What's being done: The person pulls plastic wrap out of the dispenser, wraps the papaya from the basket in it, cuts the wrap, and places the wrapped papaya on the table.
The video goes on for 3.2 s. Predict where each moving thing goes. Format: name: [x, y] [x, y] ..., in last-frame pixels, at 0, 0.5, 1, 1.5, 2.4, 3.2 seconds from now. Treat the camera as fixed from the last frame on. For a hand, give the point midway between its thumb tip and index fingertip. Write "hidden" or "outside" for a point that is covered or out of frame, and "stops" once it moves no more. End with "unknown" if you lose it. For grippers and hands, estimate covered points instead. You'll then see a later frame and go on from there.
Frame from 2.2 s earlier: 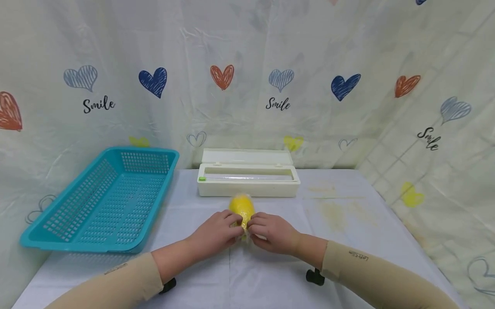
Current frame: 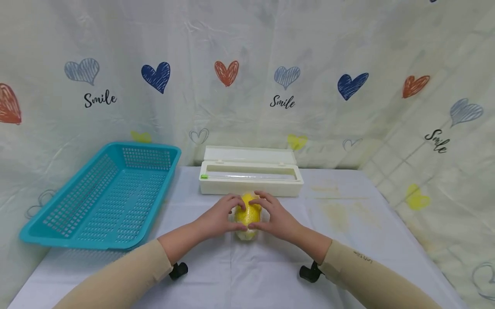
left hand: [253, 222] [252, 215] [251, 214] [252, 216] [245, 201] [242, 215]
right hand: [255, 219] [252, 214] [254, 211] [253, 217] [259, 220] [273, 216]

